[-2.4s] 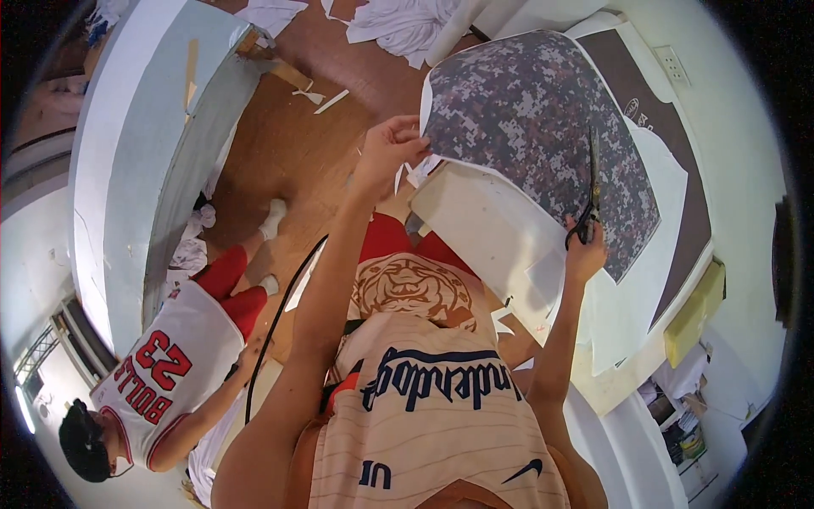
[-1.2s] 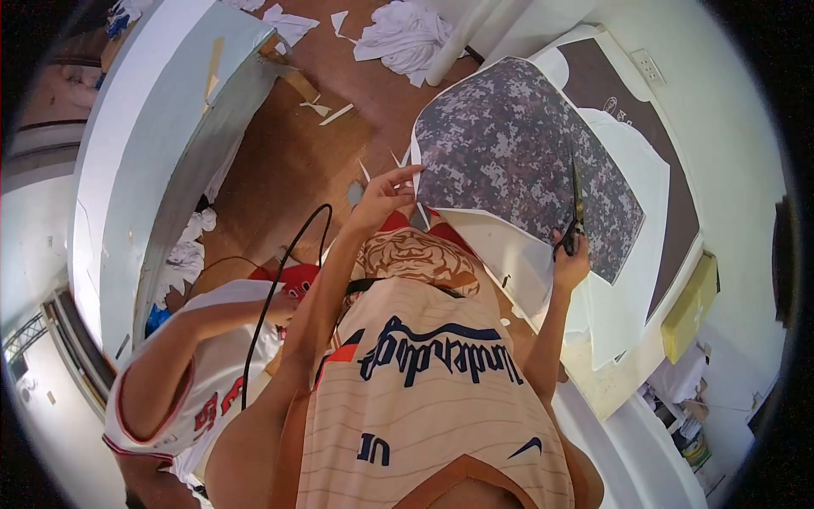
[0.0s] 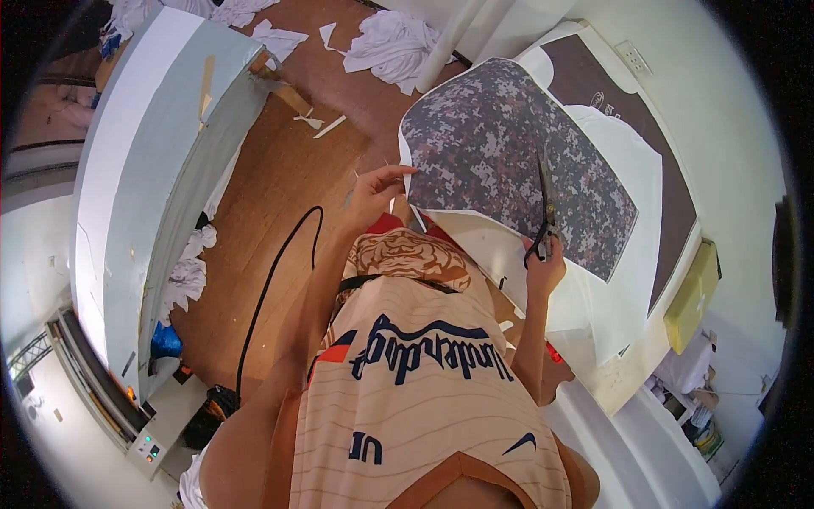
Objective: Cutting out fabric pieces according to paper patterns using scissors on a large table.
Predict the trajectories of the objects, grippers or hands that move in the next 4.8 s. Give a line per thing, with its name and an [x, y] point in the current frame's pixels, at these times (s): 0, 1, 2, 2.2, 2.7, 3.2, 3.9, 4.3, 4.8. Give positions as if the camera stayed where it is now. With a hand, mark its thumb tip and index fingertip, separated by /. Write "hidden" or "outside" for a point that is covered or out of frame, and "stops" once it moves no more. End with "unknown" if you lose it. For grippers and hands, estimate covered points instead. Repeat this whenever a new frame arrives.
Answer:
large black-handled scissors: [547, 216] [545, 217] [550, 223] [540, 206] [528, 141] [284, 5] [64, 148] [56, 185] [69, 184]
camouflage-printed paper pattern piece with white back: [511, 155] [512, 158] [516, 157] [504, 152] [358, 120] [129, 176] [54, 255] [49, 268] [79, 240]
left hand: [401, 187]/[415, 170] [406, 186]/[415, 168] [392, 172]/[406, 163] [392, 174]/[399, 161] [208, 151]/[210, 132] [95, 189]/[99, 186] [44, 275]/[47, 275] [43, 278]/[43, 279] [56, 262]/[53, 266]
right hand: [528, 240]/[551, 238] [528, 239]/[549, 237] [531, 249]/[557, 243] [531, 236]/[548, 228] [529, 187]/[538, 167] [316, 7]/outside [71, 138]/[68, 133] [58, 179]/[56, 175] [72, 180]/[69, 177]

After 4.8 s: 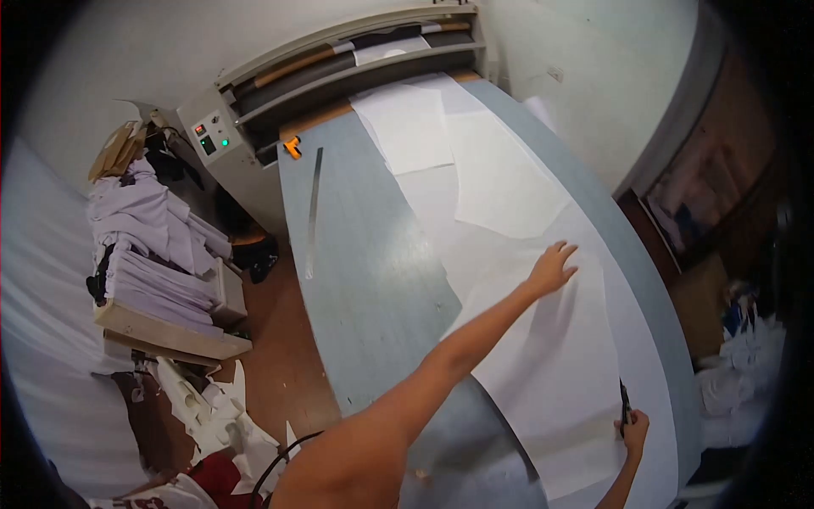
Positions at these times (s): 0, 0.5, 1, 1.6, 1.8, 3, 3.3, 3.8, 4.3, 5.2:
large black-handled scissors: [625, 405] [517, 214] [420, 157] [411, 152] [412, 153] [472, 145] [472, 144] [466, 139] [479, 154] [526, 399]
camouflage-printed paper pattern piece with white back: [547, 363] [499, 229] [499, 229] [499, 229] [499, 229] [499, 229] [499, 229] [499, 229] [499, 229] [516, 294]
left hand: [573, 271]/[574, 248] [356, 197]/[345, 185] [360, 213]/[349, 200] [355, 206]/[343, 194] unknown
right hand: [618, 426]/[627, 423] [517, 245]/[523, 236] [425, 171]/[430, 157] [422, 162]/[423, 147] [420, 164]/[423, 150] [468, 158]/[481, 152] [468, 156]/[482, 150] [463, 151]/[477, 145] [476, 175]/[492, 176] [501, 403]/[515, 414]

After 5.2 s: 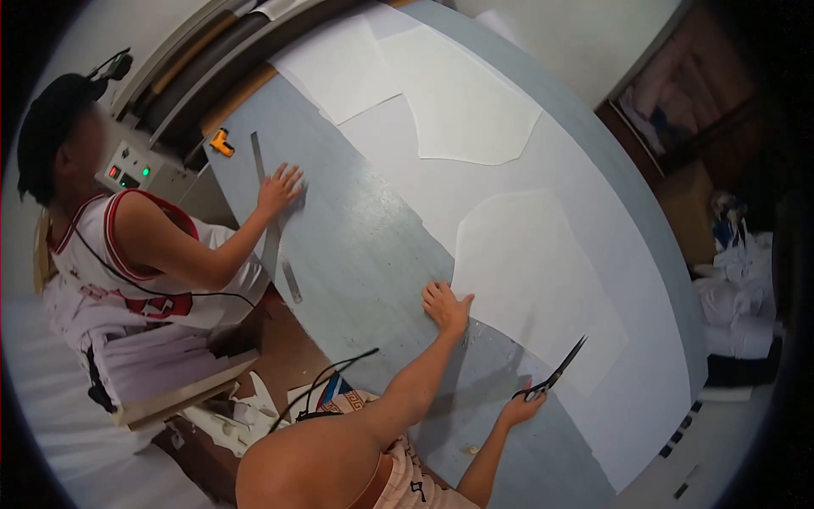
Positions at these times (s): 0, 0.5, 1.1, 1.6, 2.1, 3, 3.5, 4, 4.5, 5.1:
large black-handled scissors: [555, 375] [547, 360] [526, 337] [529, 343] [528, 339] [532, 344] [514, 370] [466, 477] outside [457, 505]
camouflage-printed paper pattern piece with white back: [534, 282] [546, 268] [546, 285] [544, 286] [539, 284] [536, 269] stops
left hand: [476, 298]/[451, 285] [477, 249]/[470, 239] [467, 232]/[457, 218] [472, 241]/[463, 225] [467, 243]/[457, 228] [473, 286]/[478, 267] [475, 308]/[477, 283] [479, 414]/[487, 393] [530, 332]/[514, 302] [521, 323]/[509, 291]
right hand: [535, 384]/[547, 389] [529, 369]/[542, 373] [519, 350]/[537, 354] [522, 356]/[535, 360] [520, 354]/[534, 357] [522, 359]/[537, 359] [500, 387]/[516, 389] [449, 496]/[465, 498] outside outside

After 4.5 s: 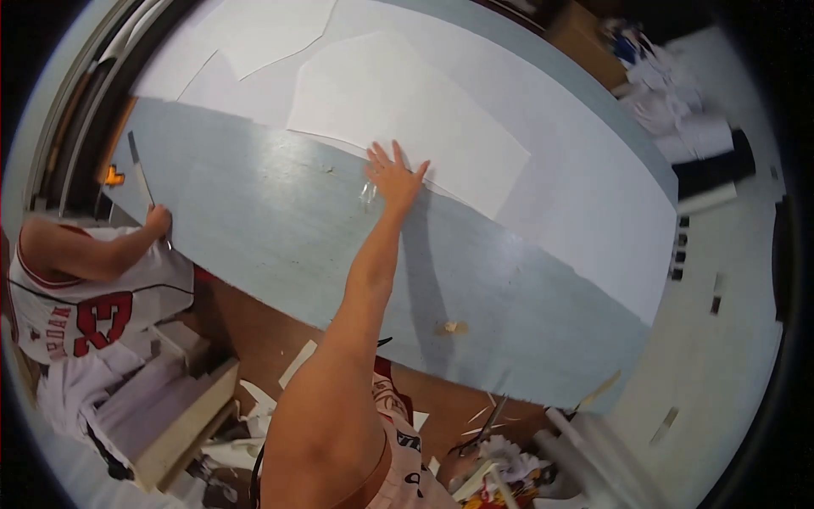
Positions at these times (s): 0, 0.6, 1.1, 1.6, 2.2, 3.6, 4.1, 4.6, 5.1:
large black-handled scissors: [487, 426] [477, 405] [479, 408] [460, 355] [459, 338] stops
camouflage-printed paper pattern piece with white back: [401, 117] [409, 123] [404, 127] [403, 141] stops
left hand: [423, 163]/[388, 143] [414, 165]/[384, 142] [401, 160]/[370, 139] [493, 298]/[502, 277] [498, 302]/[505, 282] [548, 314]/[557, 295] [575, 428]/[579, 422] [578, 460]/[580, 455] [586, 478]/[584, 475]
right hand: [462, 444]/[479, 444] [464, 419]/[475, 422] [464, 425]/[480, 418] [480, 376]/[490, 362] [608, 207]/[619, 194] [525, 471]/[523, 473] outside outside outside

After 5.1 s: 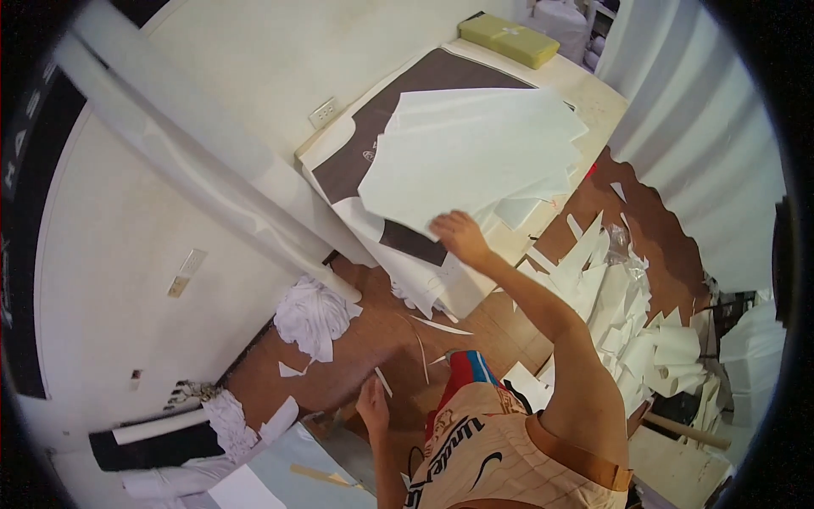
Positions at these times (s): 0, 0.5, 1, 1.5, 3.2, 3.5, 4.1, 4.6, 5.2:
camouflage-printed paper pattern piece with white back: [460, 165] outside outside outside outside outside outside stops
left hand: [378, 384]/[377, 380] outside/[283, 492] outside outside outside outside outside stops
right hand: [445, 240]/[434, 229] [387, 503]/outside unknown

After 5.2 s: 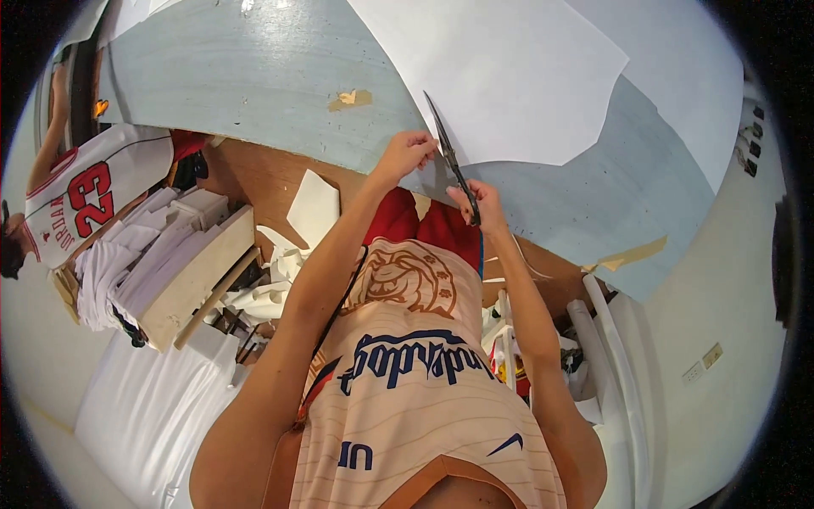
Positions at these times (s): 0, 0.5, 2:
large black-handled scissors: [452, 158] [424, 105] [351, 138]
camouflage-printed paper pattern piece with white back: [502, 70] [492, 50] [488, 13]
thin white paper strip: [432, 131] [423, 117] hidden
left hand: [437, 141]/[435, 152] [434, 150]/[435, 161] [307, 238]/[293, 224]
right hand: [448, 190]/[462, 202] [437, 142]/[458, 155] [412, 153]/[413, 143]

